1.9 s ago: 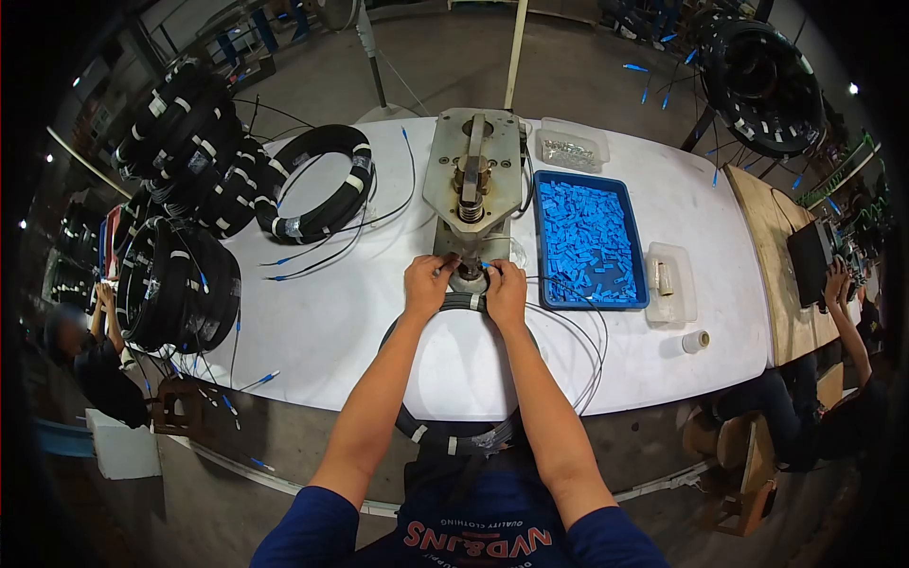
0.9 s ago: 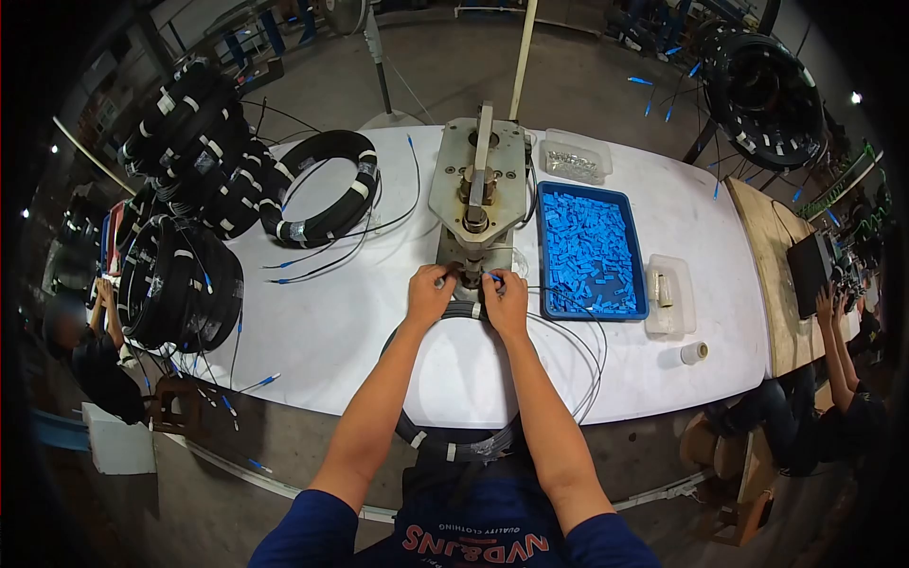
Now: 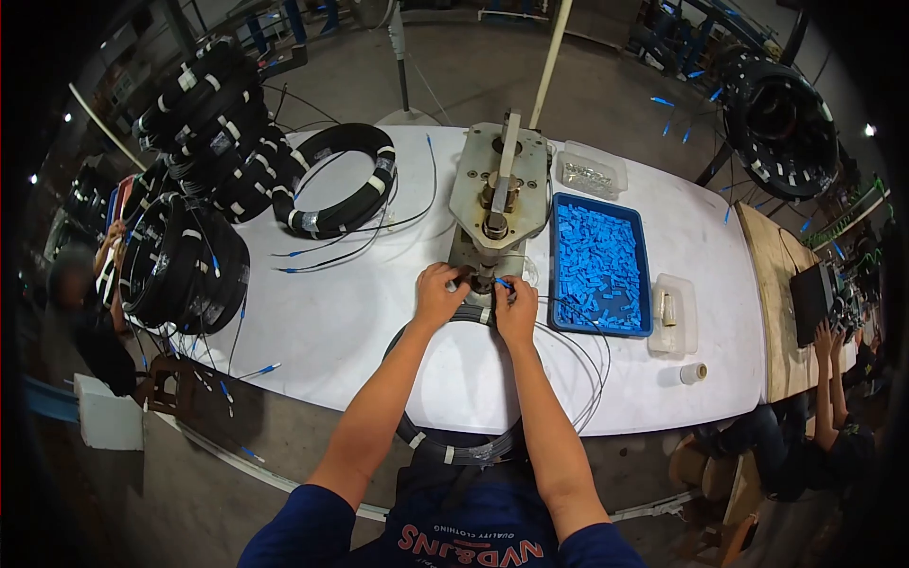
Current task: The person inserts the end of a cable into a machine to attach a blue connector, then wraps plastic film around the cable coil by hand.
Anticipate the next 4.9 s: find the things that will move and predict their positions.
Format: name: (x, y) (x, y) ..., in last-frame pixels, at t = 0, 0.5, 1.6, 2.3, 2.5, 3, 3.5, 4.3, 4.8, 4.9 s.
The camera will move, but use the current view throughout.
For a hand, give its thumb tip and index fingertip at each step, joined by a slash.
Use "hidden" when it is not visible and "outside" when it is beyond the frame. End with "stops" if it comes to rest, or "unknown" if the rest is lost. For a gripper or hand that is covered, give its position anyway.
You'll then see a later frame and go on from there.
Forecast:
right hand: (498, 286)/(502, 283) (498, 285)/(502, 283) (498, 285)/(497, 278) (508, 296)/(501, 280) stops

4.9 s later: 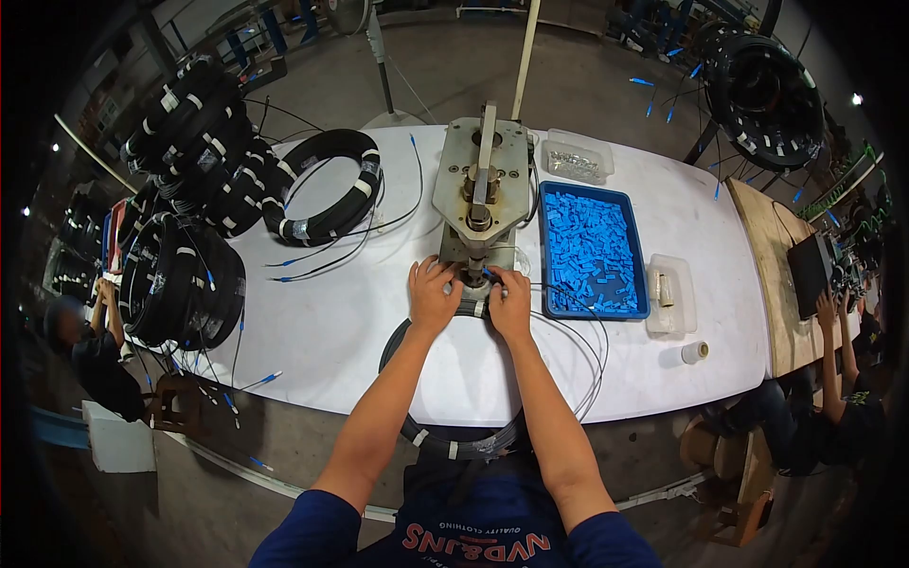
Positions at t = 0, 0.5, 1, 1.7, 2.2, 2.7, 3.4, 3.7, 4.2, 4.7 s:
black cable coil with loose ends: (472, 308) (469, 309) (471, 308) (503, 331) (515, 322) (511, 316) stops
left hand: (456, 279)/(460, 266) (459, 275)/(460, 266) (463, 281)/(463, 277) (565, 335)/(571, 317) (567, 308)/(573, 296) (563, 313)/(566, 311) stops
right hand: (498, 287)/(491, 269) (491, 279)/(492, 268) (495, 286)/(494, 283) (575, 336)/(572, 333) (567, 327)/(568, 317) (579, 309)/(587, 293) (575, 300)/(583, 288) (574, 306)/(588, 289) (574, 309)/(583, 291) (572, 305)/(580, 291)

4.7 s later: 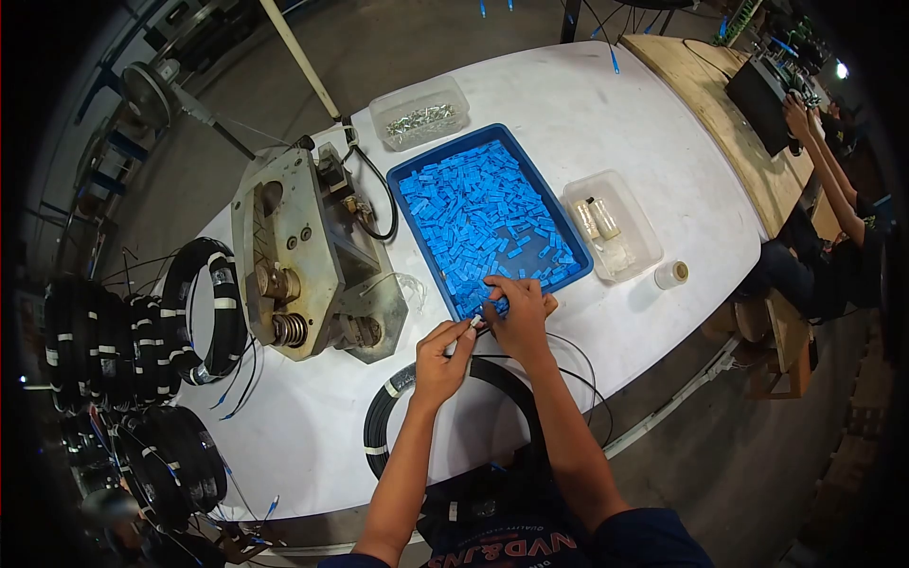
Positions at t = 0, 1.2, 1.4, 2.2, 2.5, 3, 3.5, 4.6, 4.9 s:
black cable coil with loose ends: (411, 373) (439, 401) (438, 402) (439, 401) (439, 395) (444, 398) stops
blue connector housing: (494, 294) (506, 463) (505, 471) (499, 473) (495, 473) (506, 457) (512, 460) (512, 475) (515, 469)
left hand: (469, 332)/(475, 322) (488, 456)/(480, 444) (487, 463)/(479, 451) (485, 463)/(489, 453) (483, 458)/(485, 450) (490, 449)/(494, 446) (496, 447)/(494, 448) (492, 446)/(497, 442) (498, 450)/(504, 447)
right hand: (488, 308)/(488, 289) (494, 471)/(488, 459) (492, 478)/(485, 465) (493, 481)/(498, 465) (494, 478)/(492, 465) (503, 464)/(506, 452) (504, 464)/(518, 457) (501, 472)/(517, 466) (502, 471)/(522, 463)

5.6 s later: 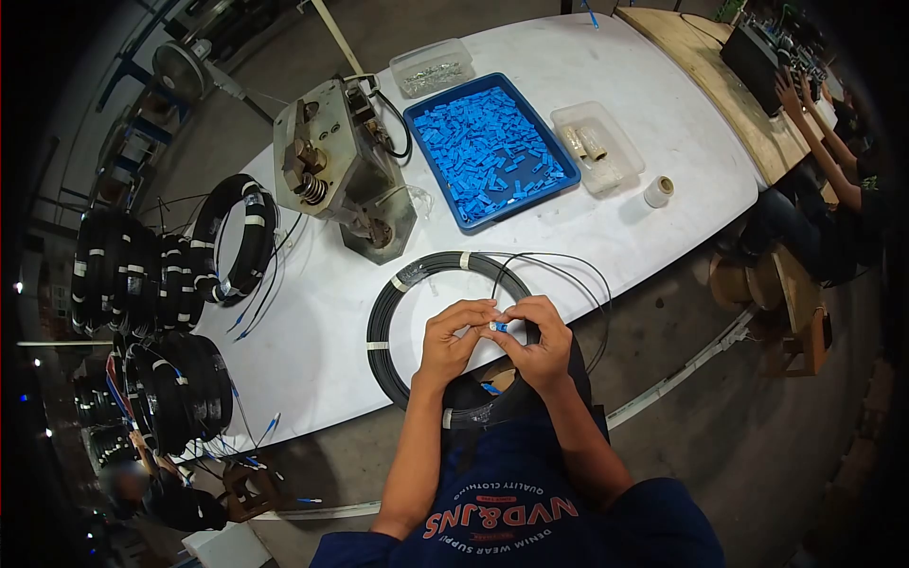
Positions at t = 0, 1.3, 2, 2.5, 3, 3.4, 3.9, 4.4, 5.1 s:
blue connector housing: (500, 327) (497, 328) (499, 328) (493, 323) (480, 308) (440, 297) (447, 292) (449, 296) (452, 299)
left hand: (488, 325)/(494, 320) (486, 322)/(491, 318) (485, 321)/(489, 318) (489, 322)/(493, 317) (487, 318)/(484, 313) (465, 312)/(465, 309) (461, 306)/(462, 300) (463, 310)/(463, 301) (452, 310)/(451, 287)
right hand: (487, 333)/(507, 318) (485, 334)/(505, 324) (485, 335)/(506, 325) (488, 333)/(505, 315) (485, 320)/(485, 298) (470, 314)/(470, 301) (471, 315)/(470, 304) stops

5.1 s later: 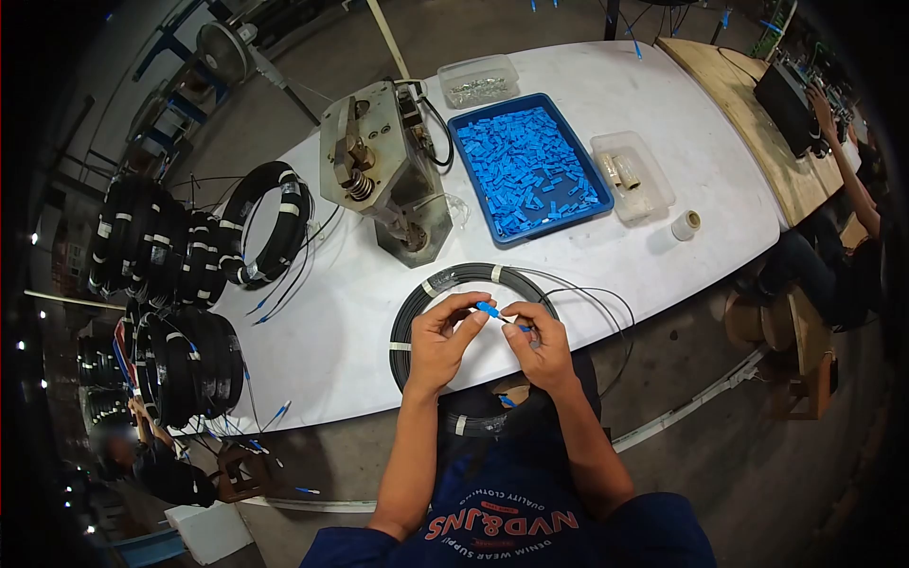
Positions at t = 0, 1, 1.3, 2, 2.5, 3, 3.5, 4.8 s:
left hand: (484, 319)/(486, 296) (494, 328)/(492, 316) (493, 324)/(491, 312) (498, 322)/(496, 312) (478, 315)/(477, 303) (481, 315)/(479, 302) (495, 324)/(492, 305) (492, 328)/(491, 315)
right hand: (506, 326)/(502, 321) (509, 325)/(511, 317) (509, 326)/(510, 318) (508, 323)/(511, 317) (516, 324)/(521, 308) (512, 328)/(516, 314) (517, 325)/(518, 313) (508, 331)/(509, 322)

